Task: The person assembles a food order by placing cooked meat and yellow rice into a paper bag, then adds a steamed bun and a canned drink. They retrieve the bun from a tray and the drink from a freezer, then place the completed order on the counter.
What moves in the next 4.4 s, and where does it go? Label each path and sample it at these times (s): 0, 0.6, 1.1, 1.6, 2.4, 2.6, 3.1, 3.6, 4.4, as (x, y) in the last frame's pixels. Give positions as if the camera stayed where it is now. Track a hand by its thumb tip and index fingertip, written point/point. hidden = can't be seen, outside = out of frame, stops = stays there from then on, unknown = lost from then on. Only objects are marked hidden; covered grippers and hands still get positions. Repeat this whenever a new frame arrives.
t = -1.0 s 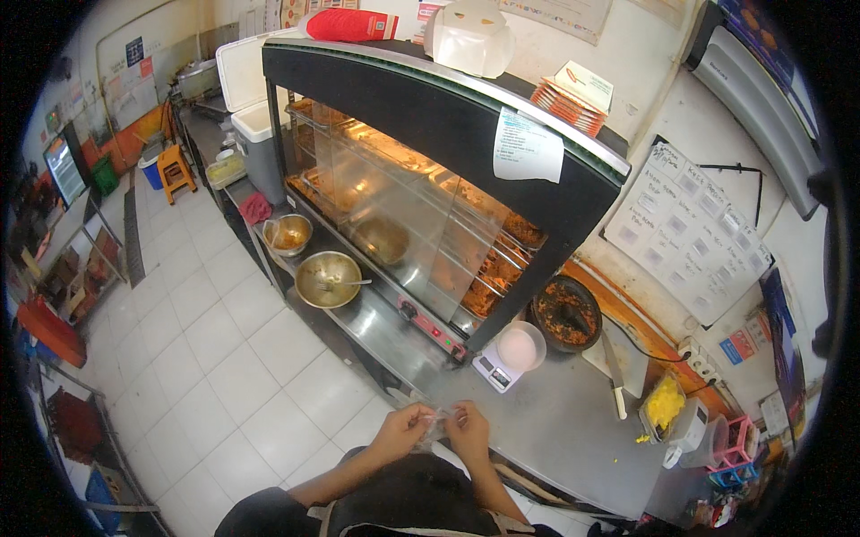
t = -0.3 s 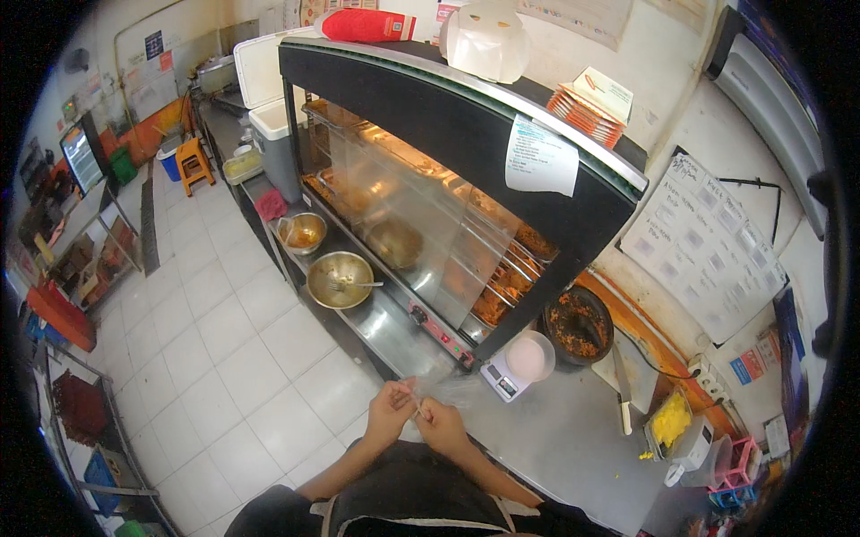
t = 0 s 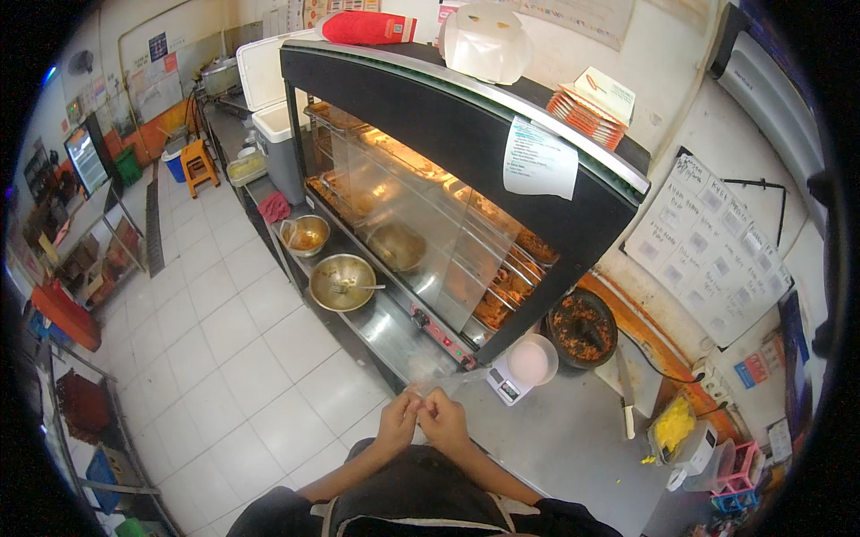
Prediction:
left hand: (418, 406)/(421, 401) (425, 403)/(420, 394) (425, 384)/(427, 372) (449, 384)/(447, 358) (445, 422)/(445, 390) (464, 440)/(467, 414) (547, 465)/(553, 465) (627, 487)/(623, 498) (567, 448)/(572, 435)
right hand: (420, 406)/(431, 408) (428, 398)/(437, 400) (428, 407)/(438, 402) (433, 403)/(436, 407) (475, 407)/(475, 422) (486, 432)/(492, 435) (525, 496)/(528, 493) (606, 517)/(595, 523) unknown

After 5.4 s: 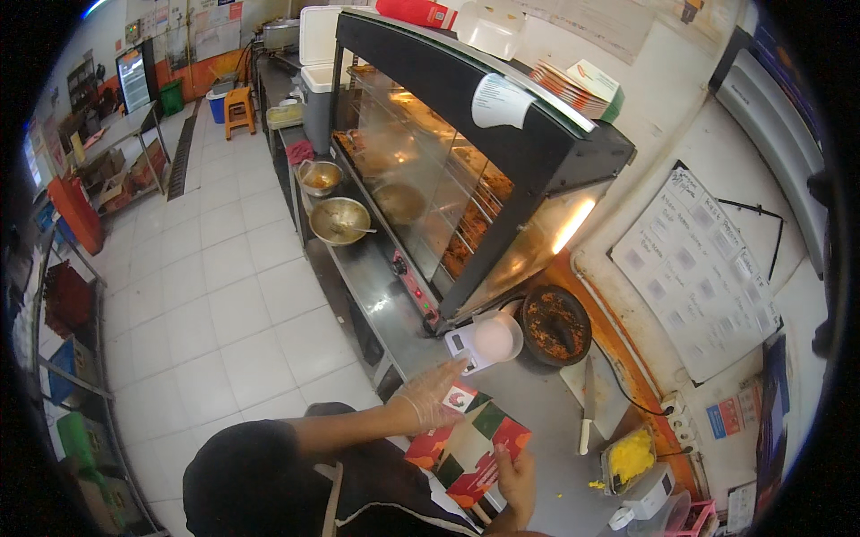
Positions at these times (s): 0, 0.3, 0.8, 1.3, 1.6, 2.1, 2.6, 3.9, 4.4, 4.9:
red printed paper food box: (468, 443) (461, 442) (478, 423) (488, 419) (502, 407) stops
sliding glass door panel: (400, 177) (400, 177) (400, 177) (400, 177) (408, 194) (422, 193) (442, 205) stops
left hand: (463, 418)/(470, 368) (450, 410)/(455, 387) (432, 400)/(427, 399) (449, 365)/(437, 348) (366, 179)/(354, 169) (376, 131)/(371, 133) (397, 159)/(392, 160) (415, 126)/(414, 124) (412, 128)/(411, 126) (384, 115)/(385, 113)
right hand: (495, 445)/(491, 450) (491, 432)/(496, 445) (489, 411)/(509, 380) (501, 416)/(512, 390) (434, 339)/(439, 318) (428, 260)/(440, 244) (429, 267)/(435, 263) (392, 246)/(394, 249) (393, 239)/(395, 242) (419, 261)/(440, 261)

